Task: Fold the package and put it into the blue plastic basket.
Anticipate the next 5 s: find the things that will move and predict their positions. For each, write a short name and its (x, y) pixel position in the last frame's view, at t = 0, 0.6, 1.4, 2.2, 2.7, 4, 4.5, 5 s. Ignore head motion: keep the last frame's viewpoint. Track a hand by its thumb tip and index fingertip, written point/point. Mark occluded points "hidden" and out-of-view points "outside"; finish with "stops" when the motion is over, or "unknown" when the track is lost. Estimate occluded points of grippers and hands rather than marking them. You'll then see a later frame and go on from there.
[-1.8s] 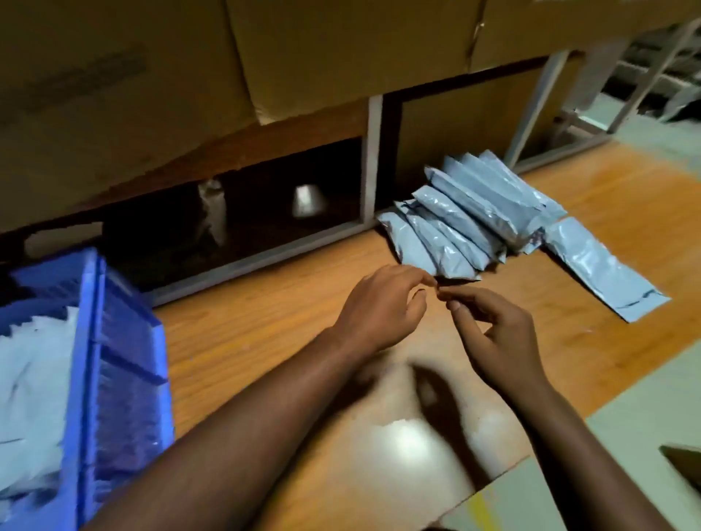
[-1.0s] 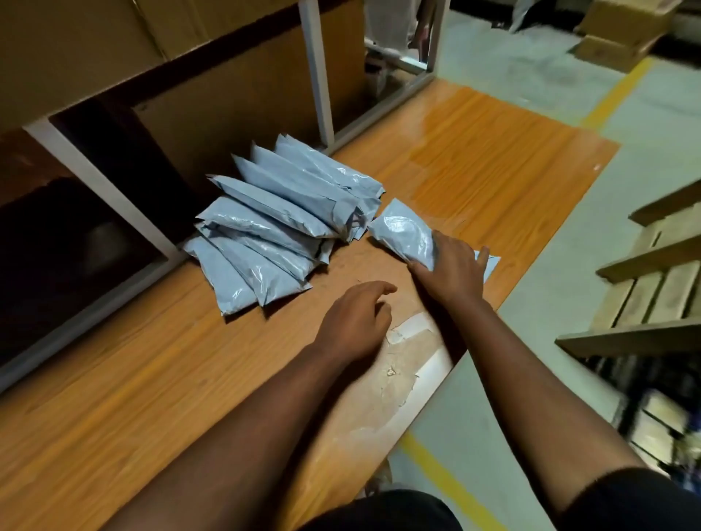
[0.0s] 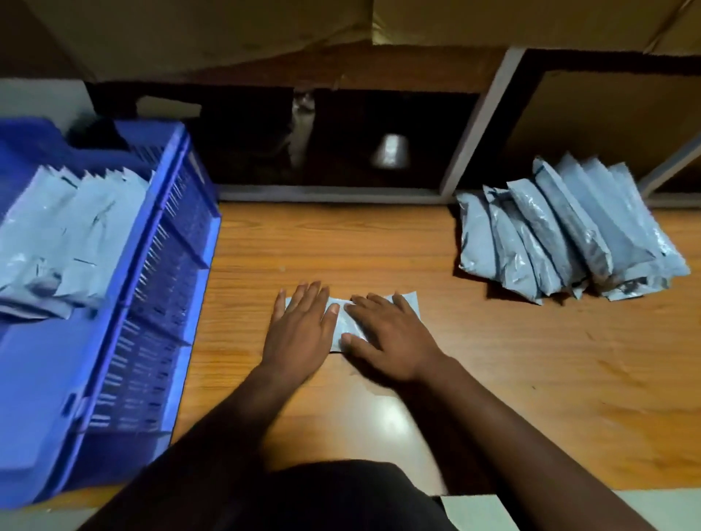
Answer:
grey plastic mailer package: (348, 322) (349, 326) (346, 326) (344, 329) (349, 326) (348, 328) (348, 329) (356, 275)
left hand: (332, 306)/(325, 286) (335, 306)/(327, 287) (325, 302)/(317, 275) (315, 309)/(314, 287) (355, 309)/(348, 284) (338, 313)/(330, 288) (325, 316)/(311, 278) (316, 285)/(312, 272)
right hand: (349, 332)/(350, 305) (344, 311)/(347, 287) (343, 303)/(341, 281) (329, 310)/(328, 285) (358, 313)/(360, 288) (343, 316)/(343, 290) (384, 311)/(391, 292) (412, 277)/(409, 270)

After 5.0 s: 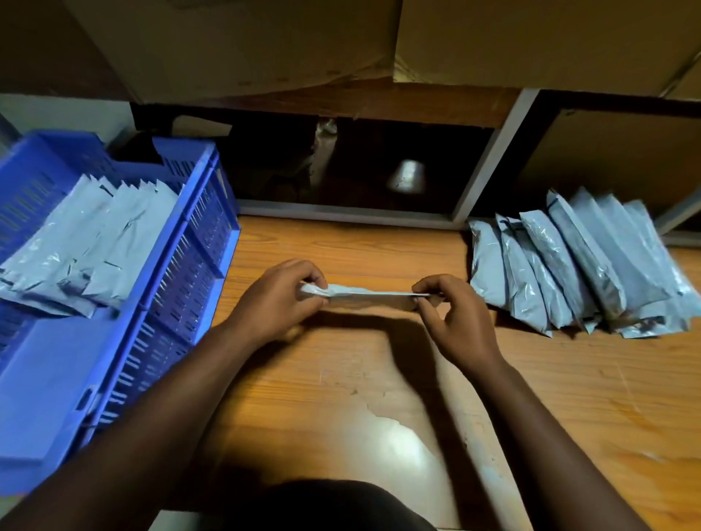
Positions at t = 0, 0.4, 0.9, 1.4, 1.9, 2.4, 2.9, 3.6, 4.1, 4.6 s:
grey plastic mailer package: (365, 296) (359, 324) (358, 326) (360, 324) (358, 327) (356, 327) (355, 329) (357, 331) (358, 330) (357, 351)
left hand: (325, 302)/(322, 290) (330, 326)/(330, 316) (343, 305)/(338, 286) (345, 304)/(340, 287) (352, 305)/(345, 288) (348, 307)/(336, 282) (344, 313)/(329, 286) (356, 313)/(350, 294) (343, 319)/(331, 293) (350, 342)/(347, 304)
right hand: (420, 301)/(418, 294) (401, 338)/(402, 334) (353, 313)/(350, 290) (353, 312)/(351, 288) (366, 309)/(368, 285) (371, 313)/(380, 287) (377, 320)/(388, 289) (362, 318)/(363, 293) (386, 321)/(391, 297) (360, 333)/(363, 319)

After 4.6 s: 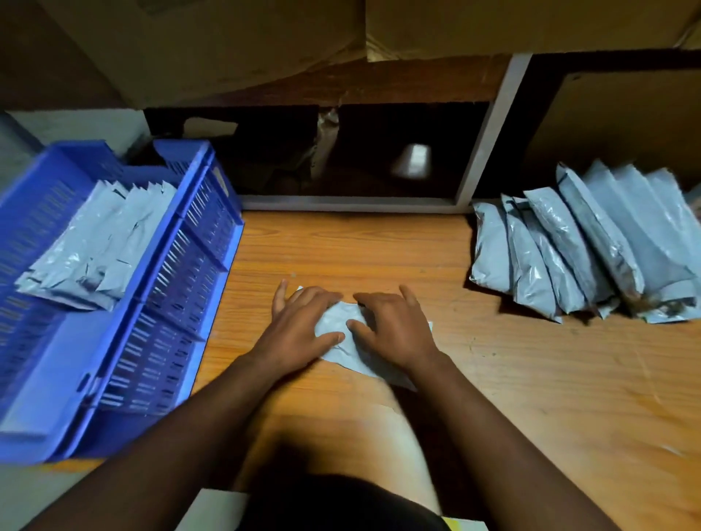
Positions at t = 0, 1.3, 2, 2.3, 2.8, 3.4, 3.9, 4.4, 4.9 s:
grey plastic mailer package: (353, 339) (141, 236) (175, 243) (183, 248) (194, 249) (183, 247) (114, 221) hidden hidden
left hand: (343, 330)/(340, 293) (187, 245)/(200, 234) (179, 251)/(183, 224) (176, 262)/(179, 214) (114, 216)/(104, 191) (105, 214)/(107, 201) (213, 224)/(234, 215) (449, 280)/(452, 265) (472, 280)/(474, 276)
right hand: (352, 321)/(357, 308) (105, 189)/(118, 189) (156, 215)/(162, 198) (165, 217)/(177, 212) (143, 223)/(177, 199) (115, 212)/(158, 195) (226, 261)/(213, 252) (470, 300)/(467, 289) (511, 291)/(503, 280)

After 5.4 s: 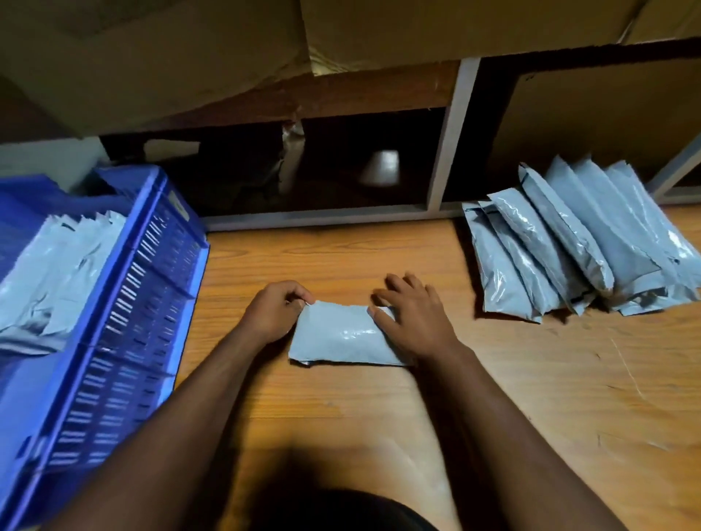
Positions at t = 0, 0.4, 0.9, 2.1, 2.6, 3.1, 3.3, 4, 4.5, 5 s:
left hand: (299, 302)/(311, 305) (339, 314)/(341, 297) (335, 316)/(332, 294) (330, 323)/(333, 305) (331, 326)/(327, 304) (329, 329)/(316, 293) (327, 312)/(326, 286) (330, 320)/(328, 301) (337, 320)/(332, 298) (339, 323)/(335, 301)
right hand: (374, 309)/(374, 296) (349, 318)/(348, 303) (349, 309)/(347, 296) (344, 325)/(343, 302) (347, 326)/(348, 305) (361, 318)/(361, 297) (346, 312)/(346, 295) (350, 319)/(355, 300) (357, 318)/(363, 301) (357, 321)/(359, 305)

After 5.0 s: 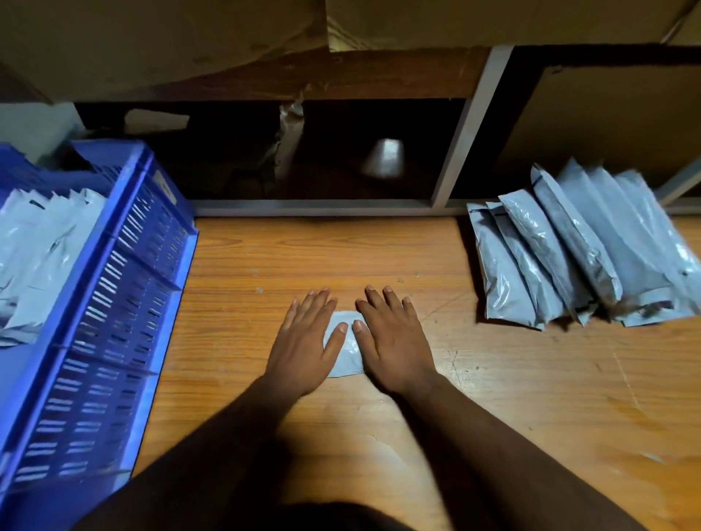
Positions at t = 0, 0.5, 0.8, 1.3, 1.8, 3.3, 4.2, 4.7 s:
grey plastic mailer package: (346, 343) (344, 338) (345, 321) (356, 331) (361, 325) (352, 330) stops
left hand: (341, 324)/(336, 299) (320, 320)/(319, 310) (313, 336)/(312, 324) (339, 318)/(341, 298) (339, 312)/(337, 290) (353, 309)/(342, 284) (355, 315)/(347, 287) (355, 312)/(354, 294)
right hand: (360, 322)/(361, 304) (378, 326)/(377, 303) (387, 334)/(386, 323) (357, 314)/(354, 289) (349, 315)/(348, 291) (360, 313)/(360, 293) (371, 314)/(376, 287) (365, 315)/(363, 295)

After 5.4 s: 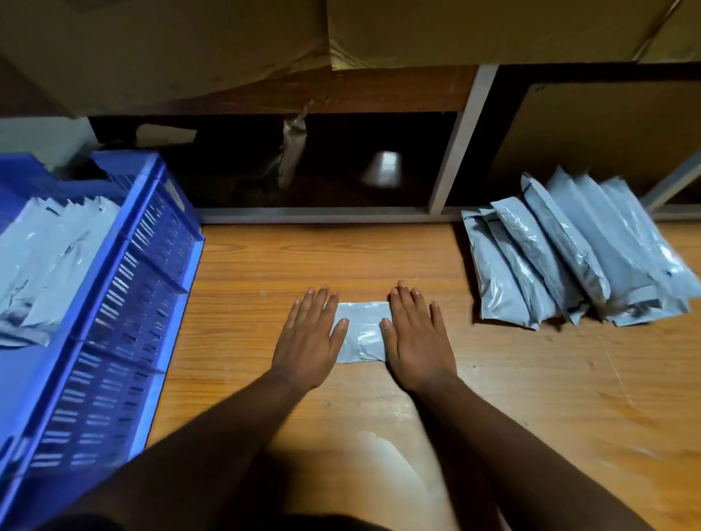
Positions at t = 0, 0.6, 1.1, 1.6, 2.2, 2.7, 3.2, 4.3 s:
grey plastic mailer package: (363, 332) (320, 343) outside outside outside outside outside hidden
grey plastic mailer package: (495, 276) (495, 276) (495, 276) hidden hidden hidden hidden (485, 260)
left hand: (343, 323)/(333, 294) (308, 341)/(311, 324) (23, 234)/(26, 197) outside outside outside outside (472, 294)/(483, 272)
right hand: (389, 321)/(395, 292) (354, 337)/(354, 316) (110, 253)/(115, 237) outside outside outside outside (471, 301)/(494, 288)

